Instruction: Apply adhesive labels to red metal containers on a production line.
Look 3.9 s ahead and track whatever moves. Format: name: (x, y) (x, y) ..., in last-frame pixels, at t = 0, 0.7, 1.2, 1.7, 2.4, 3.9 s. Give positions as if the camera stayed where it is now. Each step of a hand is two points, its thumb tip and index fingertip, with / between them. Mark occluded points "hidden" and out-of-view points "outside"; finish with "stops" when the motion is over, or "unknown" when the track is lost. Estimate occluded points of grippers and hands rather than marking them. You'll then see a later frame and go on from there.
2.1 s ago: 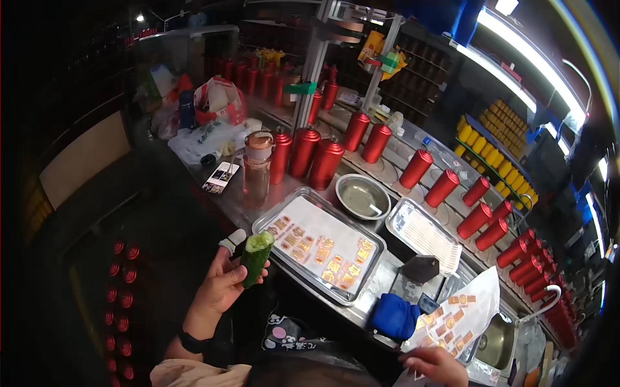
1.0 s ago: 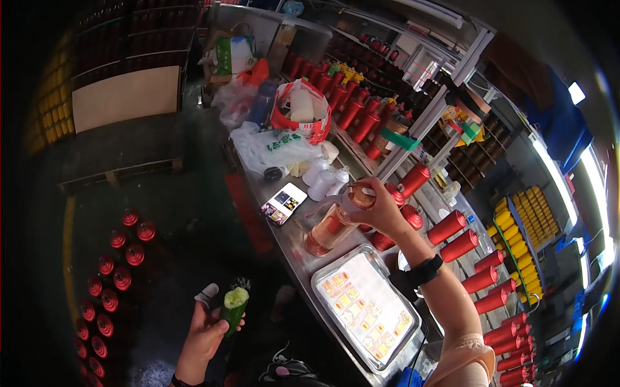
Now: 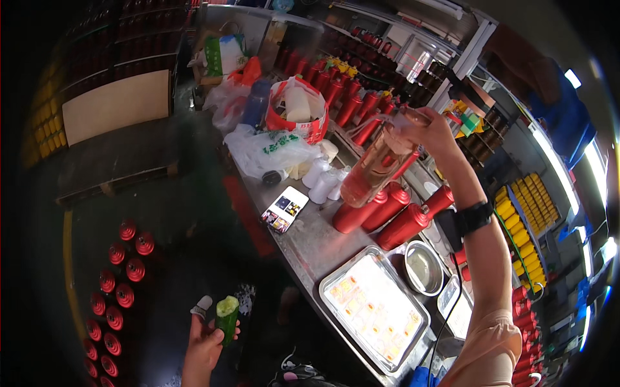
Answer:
bitten green cucumber: (226, 320) (219, 308) (224, 297) (225, 296) (227, 293) (383, 363)
clear pink water bottle: (382, 160) (365, 126) (353, 146) (352, 149) (351, 150) (353, 144)
left hand: (222, 332)/(208, 299) (217, 319)/(208, 294) (220, 307)/(212, 286) (221, 305)/(212, 285) (224, 303)/(217, 282) (380, 382)/(380, 341)
right hand: (397, 131)/(409, 112) (369, 105)/(392, 95) (354, 128)/(371, 117) (352, 133)/(370, 122) (354, 138)/(368, 129) outside/(450, 385)

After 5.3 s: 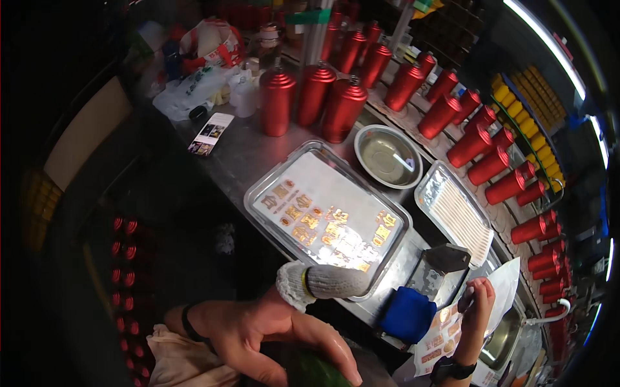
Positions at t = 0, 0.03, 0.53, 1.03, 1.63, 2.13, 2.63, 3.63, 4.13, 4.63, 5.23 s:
bitten green cucumber: (315, 372) (307, 370) (230, 343) (198, 325) (222, 264) (220, 254) (219, 256) (311, 256) (328, 279) (336, 280) (312, 281)
red metal bottle: (343, 109) (343, 109) (343, 109) (343, 109) (343, 109) (345, 114) (346, 113) (457, 311) (433, 304) stops
dark blue scraper card: (466, 300) (464, 299) (423, 266) hidden hidden hidden hidden (472, 339) (451, 319) (458, 318) hidden
left hand: outside/(351, 368) outside/(346, 369) (203, 374)/(267, 336) (165, 327)/(239, 276) (205, 273)/(209, 239) (205, 264)/(208, 236) (206, 266)/(206, 239) (293, 266)/(312, 229) (317, 295)/(322, 240) (327, 294)/(333, 247) (295, 293)/(304, 247)
right hand: (478, 280)/(471, 287) (476, 277)/(469, 284) (424, 243)/(422, 249) (387, 198)/(388, 201) (344, 113)/(379, 96) (339, 109)/(373, 101) (346, 103)/(370, 99) (487, 306)/(470, 300) (451, 290)/(434, 292) (466, 290)/(457, 286) (427, 281)/(426, 267)

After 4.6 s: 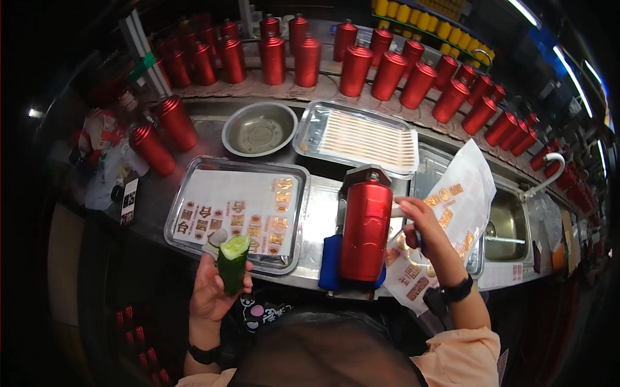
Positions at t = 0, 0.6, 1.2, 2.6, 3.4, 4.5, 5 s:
bitten green cucumber: (232, 264) (219, 274) (188, 295) (186, 298) (185, 295) (224, 263) (233, 262)
gold character label: (283, 193) (283, 193) (283, 193) (283, 193) hidden (379, 245) (376, 224)
dark blue scraper card: (418, 238) hidden hidden (302, 179) (289, 191) (428, 262) (408, 239)
left hand: (217, 279)/(225, 237) (201, 290)/(209, 249) (180, 309)/(174, 276) (174, 311)/(175, 279) (172, 305)/(176, 276) (206, 277)/(215, 238) (219, 274)/(222, 237)
right hand: (403, 205)/(398, 206) (326, 222)/(314, 210) (310, 185)/(301, 178) (278, 170)/(281, 165) (268, 178)/(277, 171) (398, 230)/(408, 227) (389, 208)/(391, 199)

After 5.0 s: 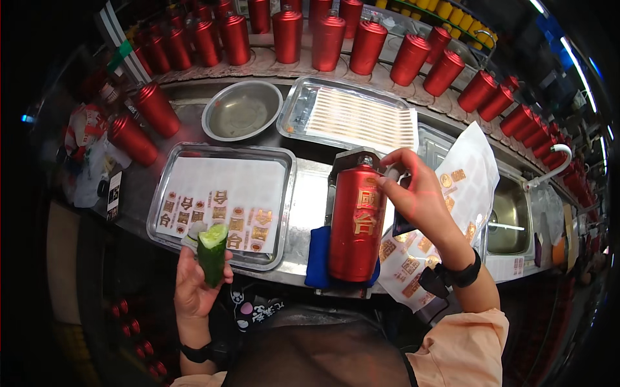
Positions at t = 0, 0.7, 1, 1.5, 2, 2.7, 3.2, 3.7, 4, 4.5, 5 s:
bitten green cucumber: (212, 253) (223, 247) (227, 246) (232, 247) (233, 246) (241, 240) (240, 239) (239, 240) (243, 238) (244, 237) (258, 241)
gold character label: (366, 207) (366, 202) (364, 201) (363, 198) stops
dark blue scraper card: (403, 223) (401, 251) (392, 251) hidden hidden (395, 220) (392, 219) (391, 221) (394, 221) (398, 222) (388, 249)
left hand: (196, 268)/(201, 228) (208, 258)/(215, 223) (212, 257)/(217, 222) (215, 257)/(220, 222) (217, 255)/(223, 221) (225, 249)/(231, 216) (224, 247)/(231, 215) (224, 247)/(230, 217) (226, 245)/(232, 214) (227, 245)/(234, 216) (238, 248)/(250, 217)
right hand: (381, 188)/(383, 179) (370, 224)/(375, 180) (363, 229)/(367, 184) (366, 223)/(372, 176) (369, 212)/(374, 168) (369, 178)/(379, 171) (361, 177)/(380, 174) (363, 174)/(379, 172) (365, 173)/(377, 170) (381, 178)/(380, 174) (373, 206)/(377, 192)

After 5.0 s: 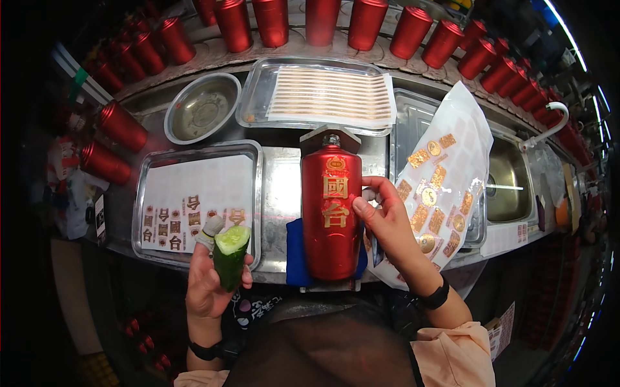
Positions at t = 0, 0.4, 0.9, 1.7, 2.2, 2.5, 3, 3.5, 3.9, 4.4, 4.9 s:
bitten green cucumber: (231, 257) (233, 258) (237, 257) (241, 258) (241, 258) (241, 259) (239, 259) (236, 260) (237, 262) (258, 267) (254, 270)
dark blue scraper card: (374, 249) hidden hidden (375, 256) (375, 252) (369, 246) (373, 235) (376, 218) (392, 204) (386, 218) (348, 244)
left hand: (209, 272)/(220, 230) (213, 273)/(224, 229) (217, 273)/(223, 223) (222, 274)/(226, 222) (221, 274)/(227, 222) (221, 275)/(226, 222) (218, 276)/(223, 224) (215, 275)/(221, 224) (215, 279)/(221, 226) (237, 287)/(237, 228) (233, 287)/(234, 231)
right hand: (354, 202)/(360, 181) (347, 214)/(359, 184) (336, 220)/(360, 185) (357, 209)/(361, 183) (358, 203)/(360, 182) (355, 196)/(358, 185) (349, 178)/(364, 170) (346, 165)/(365, 162) (384, 152)/(375, 164) (386, 219)/(402, 187) (362, 256)/(349, 252)

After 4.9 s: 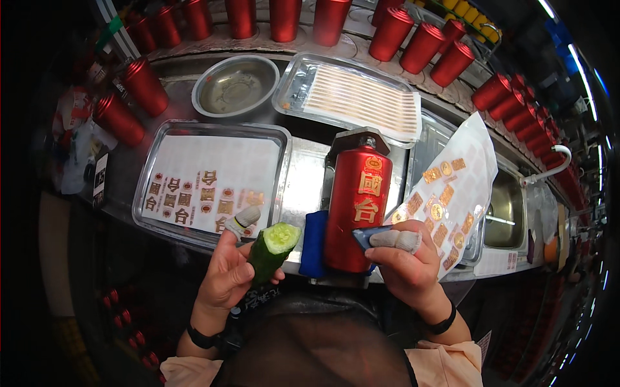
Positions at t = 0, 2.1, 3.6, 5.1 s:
dark blue scraper card: (371, 238) (391, 196) (390, 158) (387, 226)
right hand: (381, 251)/(374, 245) (387, 208)/(392, 188) (388, 164)/(393, 149) (388, 228)/(397, 216)

